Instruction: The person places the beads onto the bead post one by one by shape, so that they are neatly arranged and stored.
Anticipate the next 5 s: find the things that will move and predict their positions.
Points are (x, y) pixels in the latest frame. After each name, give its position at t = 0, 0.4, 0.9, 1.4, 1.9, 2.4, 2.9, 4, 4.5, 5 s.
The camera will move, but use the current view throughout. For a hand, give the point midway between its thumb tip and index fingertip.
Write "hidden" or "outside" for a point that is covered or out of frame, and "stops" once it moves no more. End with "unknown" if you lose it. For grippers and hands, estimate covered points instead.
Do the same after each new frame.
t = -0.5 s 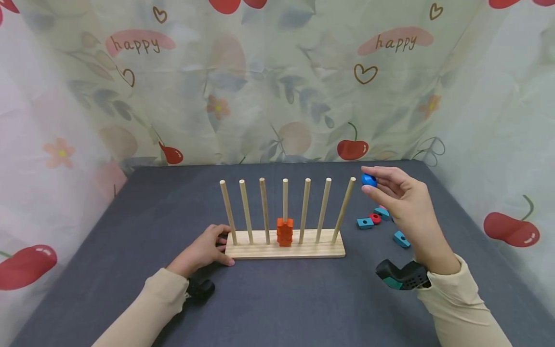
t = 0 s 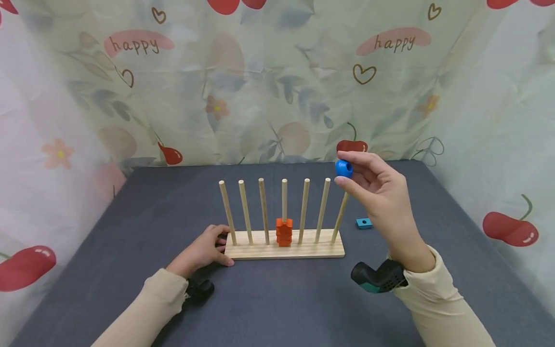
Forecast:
round blue bead: (343, 169) (317, 173) (307, 179) (305, 190) (303, 209) (302, 224) (301, 234) (300, 240) stops
right hand: (337, 167) (312, 173) (302, 178) (303, 185) (301, 205) (300, 219) (300, 228) (300, 231) (300, 232) (312, 232)

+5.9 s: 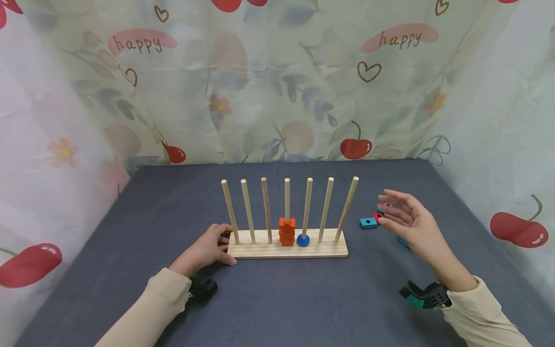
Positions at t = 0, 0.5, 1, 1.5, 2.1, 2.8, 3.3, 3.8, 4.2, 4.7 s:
round blue bead: (402, 218) (402, 218) (401, 217) (401, 213) (386, 186) (360, 166) (329, 163) (313, 169) (310, 175) (309, 180)
right hand: (376, 205) (395, 196) (393, 213) (392, 213) (378, 184) (355, 166) (326, 164) (313, 171) (310, 177) (309, 181)

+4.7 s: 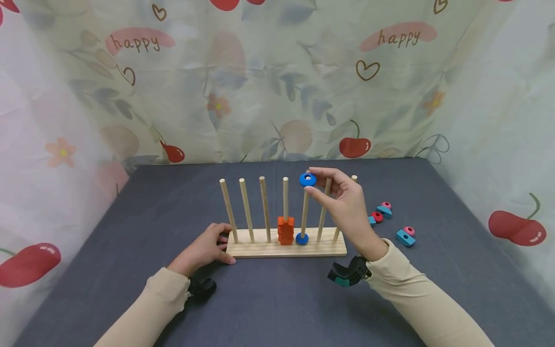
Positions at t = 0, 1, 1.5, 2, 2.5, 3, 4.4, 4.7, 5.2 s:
round blue bead: (307, 179) (305, 209) (303, 226) (303, 235) stops
right hand: (308, 180) (305, 208) (303, 223) (303, 231) (302, 233) (308, 232) (371, 203) (373, 205) (370, 212)

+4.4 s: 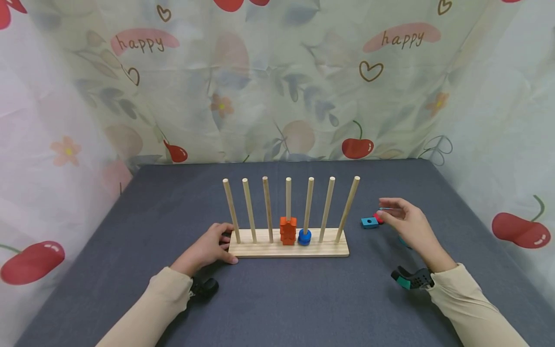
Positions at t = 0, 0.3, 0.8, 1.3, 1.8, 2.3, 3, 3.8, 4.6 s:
round red bead: (379, 218) (379, 218) (378, 217) (378, 218) (378, 210) (375, 187) (360, 172) (338, 163) (316, 176)
right hand: (374, 204) (376, 206) (372, 213) (371, 216) (371, 208) (368, 186) (355, 173) (333, 166) (311, 178)

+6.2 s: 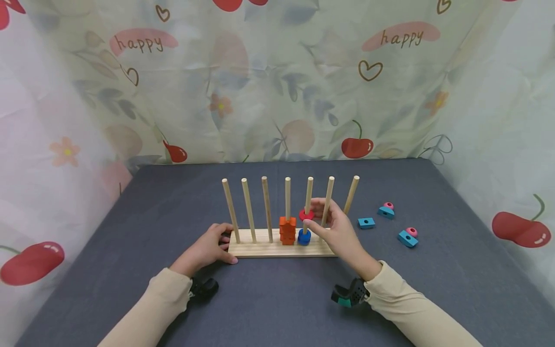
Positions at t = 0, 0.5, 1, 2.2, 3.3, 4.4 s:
round red bead: (306, 215) (305, 228) stops
right hand: (306, 210) (305, 222) (305, 225) (317, 237) (360, 218) (359, 217)

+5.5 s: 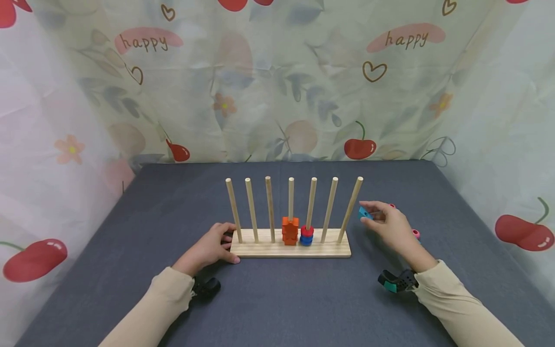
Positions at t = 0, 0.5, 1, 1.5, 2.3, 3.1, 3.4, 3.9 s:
light blue semicircular bead: (366, 213) (373, 188) (374, 171) (345, 170) (334, 179) (330, 202) (328, 212) (324, 229)
right hand: (358, 210) (367, 186) (370, 169) (346, 171) (333, 178) (330, 200) (328, 212) (325, 228)

